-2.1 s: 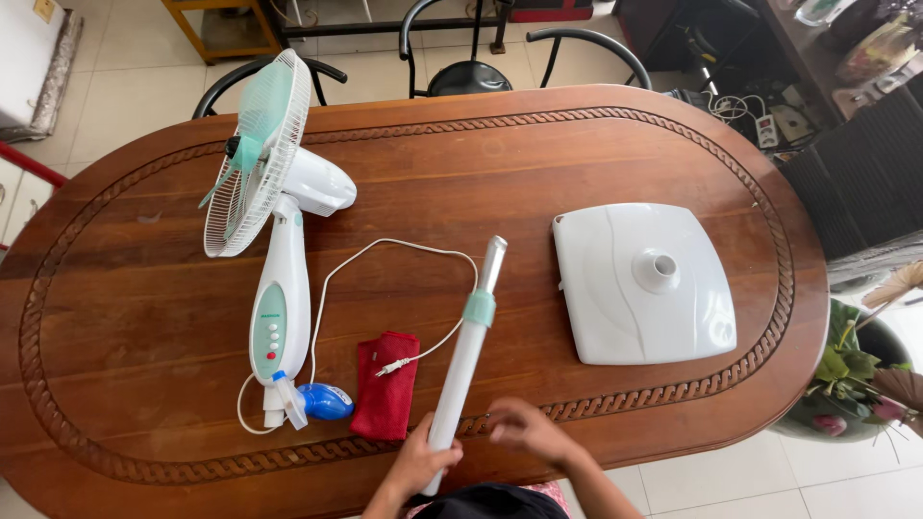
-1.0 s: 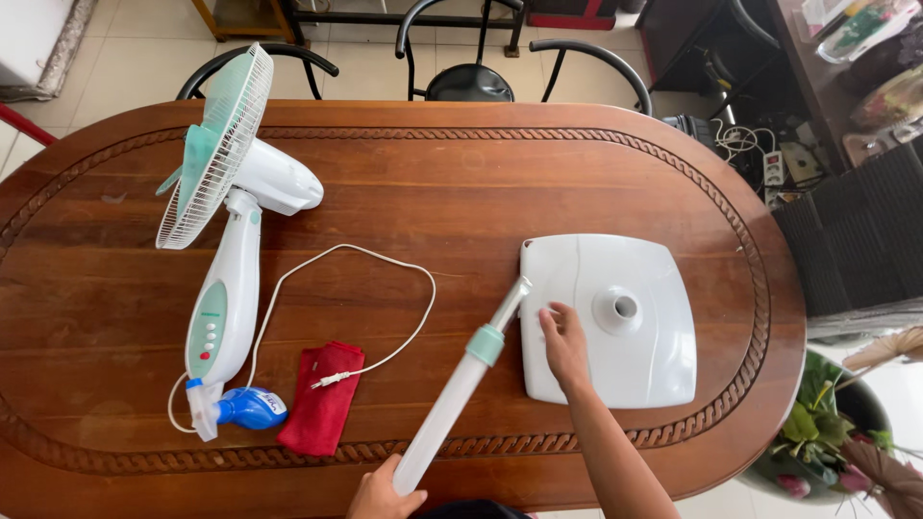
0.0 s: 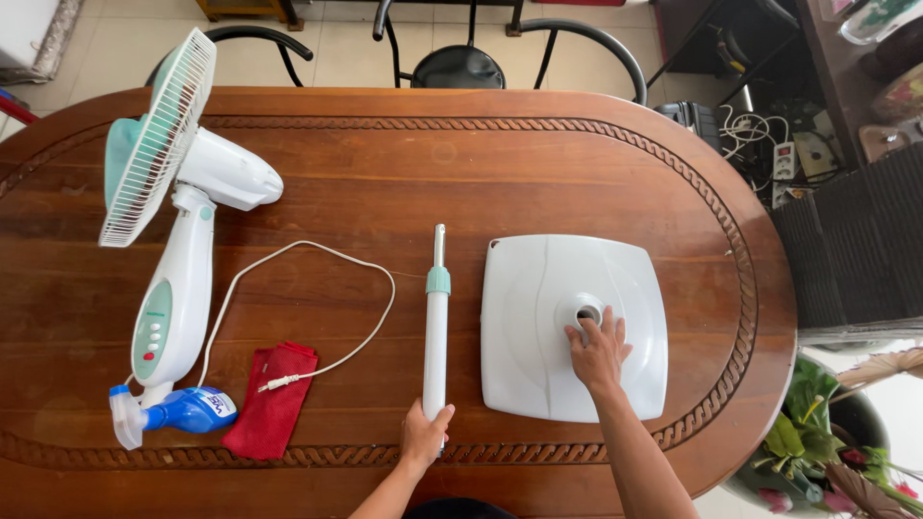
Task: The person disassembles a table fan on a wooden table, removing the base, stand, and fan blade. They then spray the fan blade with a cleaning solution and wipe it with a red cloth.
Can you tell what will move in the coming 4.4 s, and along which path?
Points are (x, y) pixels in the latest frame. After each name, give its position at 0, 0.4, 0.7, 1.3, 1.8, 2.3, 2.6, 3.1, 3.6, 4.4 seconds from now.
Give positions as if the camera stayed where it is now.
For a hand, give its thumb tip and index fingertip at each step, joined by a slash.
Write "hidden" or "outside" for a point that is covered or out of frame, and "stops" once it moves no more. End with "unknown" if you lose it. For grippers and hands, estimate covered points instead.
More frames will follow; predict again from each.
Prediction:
white fan stand pole: (436, 339) (440, 335) (435, 334) (440, 343) (455, 339) (464, 331) (466, 326) (467, 330) (466, 323) (448, 323)
left hand: (451, 405)/(442, 404) (452, 410)/(442, 409) (447, 413)/(436, 409) (452, 419)/(439, 419) (475, 420)/(449, 394) (472, 428)/(458, 392) (452, 462)/(447, 436) (411, 470)/(404, 447) (367, 482)/(362, 460) (166, 506)/(168, 486)
right hand: (568, 330)/(577, 321) (572, 327)/(581, 319) (586, 324)/(595, 315) (569, 353)/(595, 319) (470, 449)/(472, 424) (469, 428)/(467, 429) (471, 417)/(470, 425) (468, 417)/(475, 420) (467, 411)/(482, 414) (449, 427)/(481, 439)

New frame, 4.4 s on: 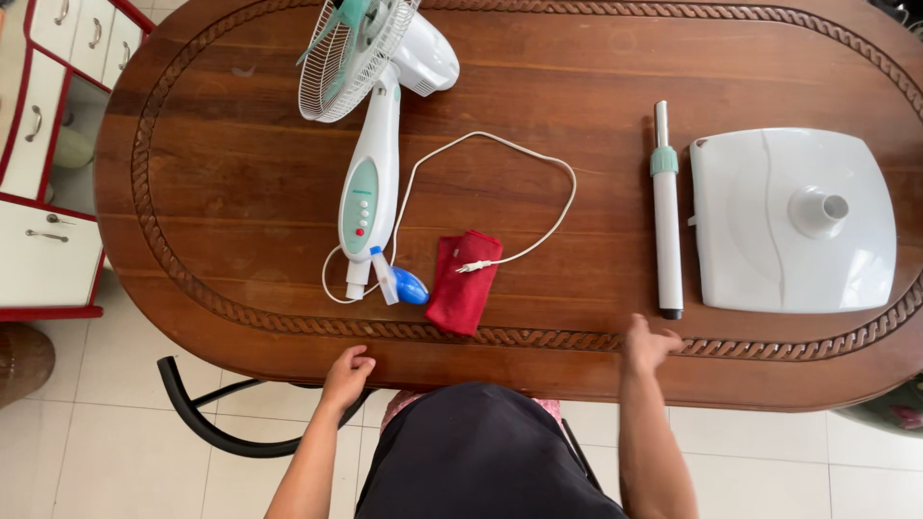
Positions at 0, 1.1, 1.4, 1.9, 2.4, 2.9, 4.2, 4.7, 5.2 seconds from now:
red cloth: (463, 283) (493, 335) (549, 356) (406, 313) (276, 302) (283, 289) stops
blue spray bottle: (402, 284) (402, 284) (402, 284) (402, 284) (402, 284) (402, 284) (276, 223) (295, 214) (305, 202)
left hand: (372, 362)/(364, 347) (423, 368)/(441, 346) (413, 373)/(439, 338) (381, 361)/(406, 317) (279, 319)/(279, 305) (312, 293)/(282, 256) (271, 212)/(254, 198) (292, 209)/(278, 187) (300, 197)/(285, 175)
right hand: (632, 313)/(659, 327) (515, 342)/(508, 335) (564, 365)/(564, 359) (448, 353)/(436, 313) (452, 294)/(456, 269) (474, 304)/(477, 290) (403, 304)/(411, 291) (364, 244)/(411, 232) (358, 224)/(384, 217)

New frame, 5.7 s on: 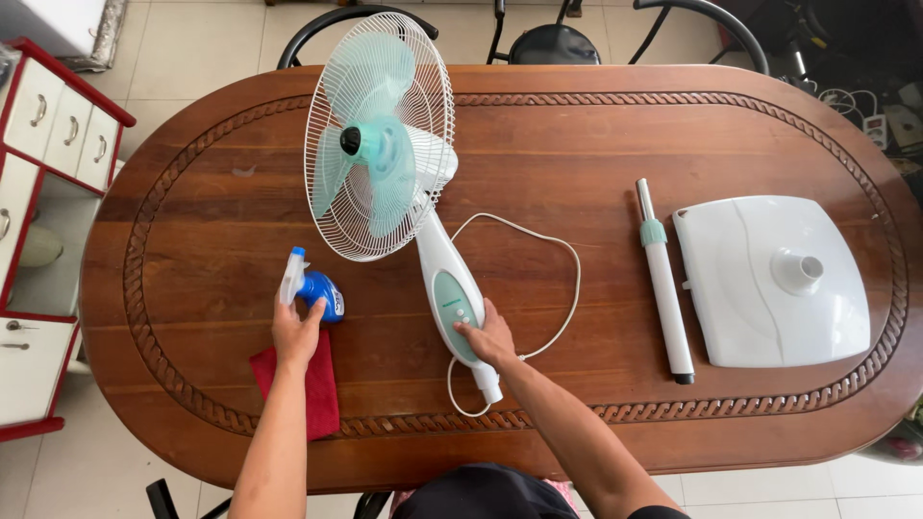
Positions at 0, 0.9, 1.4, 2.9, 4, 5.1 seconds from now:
blue spray bottle: (314, 291) (336, 302) stops
white and mint fan head with grille and control column: (408, 195) (493, 254) (529, 284) (598, 324) (606, 312) (658, 327)
left hand: (322, 303)/(295, 274) (471, 428)/(465, 413) (508, 435)/(501, 422) (510, 418)/(512, 407) (568, 420)/(558, 412) (610, 388)/(605, 354)
right hand: (456, 325)/(477, 302) (576, 365)/(585, 334) (619, 398)/(631, 358) (762, 463)/(727, 376) (796, 345)/(790, 298) (639, 424)/(644, 379)

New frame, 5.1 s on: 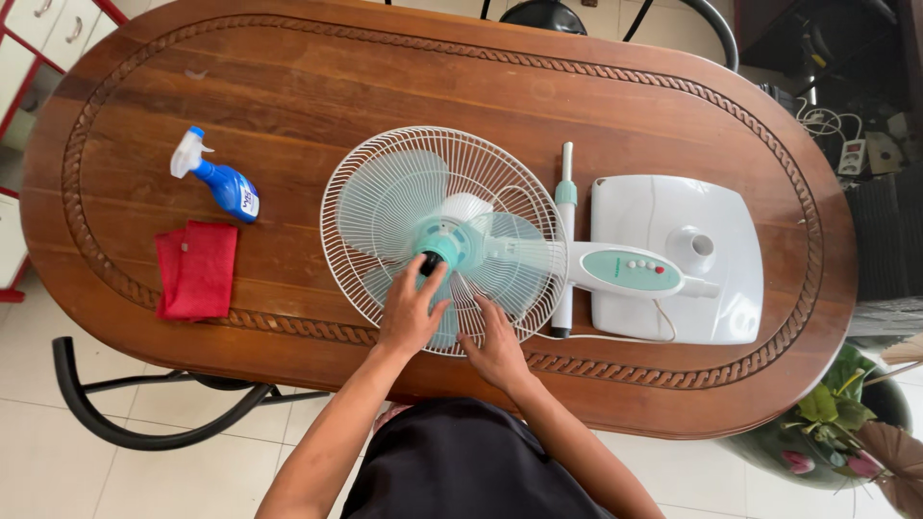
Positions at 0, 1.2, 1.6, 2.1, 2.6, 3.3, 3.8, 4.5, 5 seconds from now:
white and mint fan head with grille and control column: (498, 249) (500, 250) (498, 248) (503, 251) (496, 248) (492, 249) (488, 262) stops
left hand: (447, 299)/(440, 262) (438, 277)/(453, 266) (440, 276)/(454, 267) (437, 268)/(443, 241) (401, 263)/(395, 236) (333, 263)/(332, 247) (334, 289)/(320, 261) (373, 262)/(376, 255) (373, 272)/(376, 263)
right hand: (463, 334)/(477, 295) (454, 310)/(456, 303) (455, 308)/(462, 303) (477, 300)/(477, 289) (493, 264)/(485, 243) (497, 261)/(482, 248) (436, 306)/(440, 284) stops

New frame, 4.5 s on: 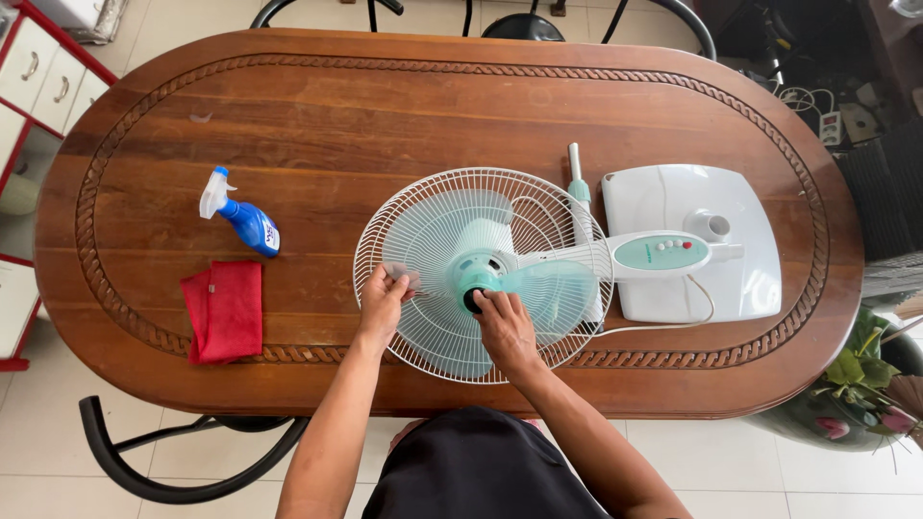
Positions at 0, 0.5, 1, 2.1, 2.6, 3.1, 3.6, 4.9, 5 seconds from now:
left hand: (404, 276)/(406, 268) (403, 286)/(405, 277) (403, 290)/(404, 282) (416, 322)/(412, 314) (417, 321)/(413, 313) (414, 316)/(412, 309) (409, 303)/(408, 296) (404, 291)/(401, 284) (402, 291)/(398, 282)

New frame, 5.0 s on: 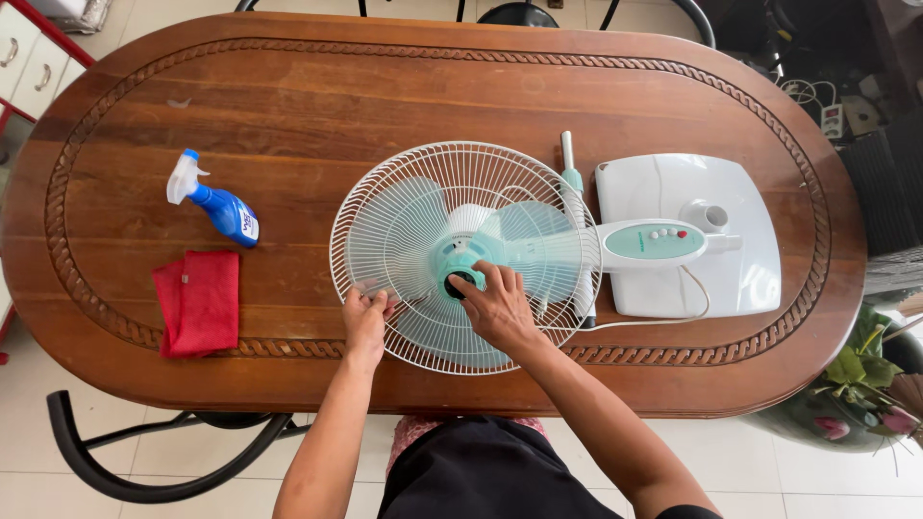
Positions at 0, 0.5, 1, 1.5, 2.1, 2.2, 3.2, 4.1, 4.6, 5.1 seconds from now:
left hand: (382, 291)/(378, 281) (382, 292)/(385, 292) (411, 290)/(416, 283) (412, 287)/(420, 281) (408, 277)/(416, 272) (406, 276)/(414, 272) (409, 269)/(416, 267) (413, 279)/(418, 272) (421, 287)/(422, 275) (419, 288)/(421, 277)
right hand: (467, 300)/(452, 278) (465, 304)/(451, 282) (479, 300)/(443, 288) (464, 300)/(462, 298) (461, 301)/(457, 290) (460, 300)/(456, 290) (465, 303)/(444, 278) (456, 303)/(450, 283) (455, 308)/(461, 284) (461, 304)/(444, 280)

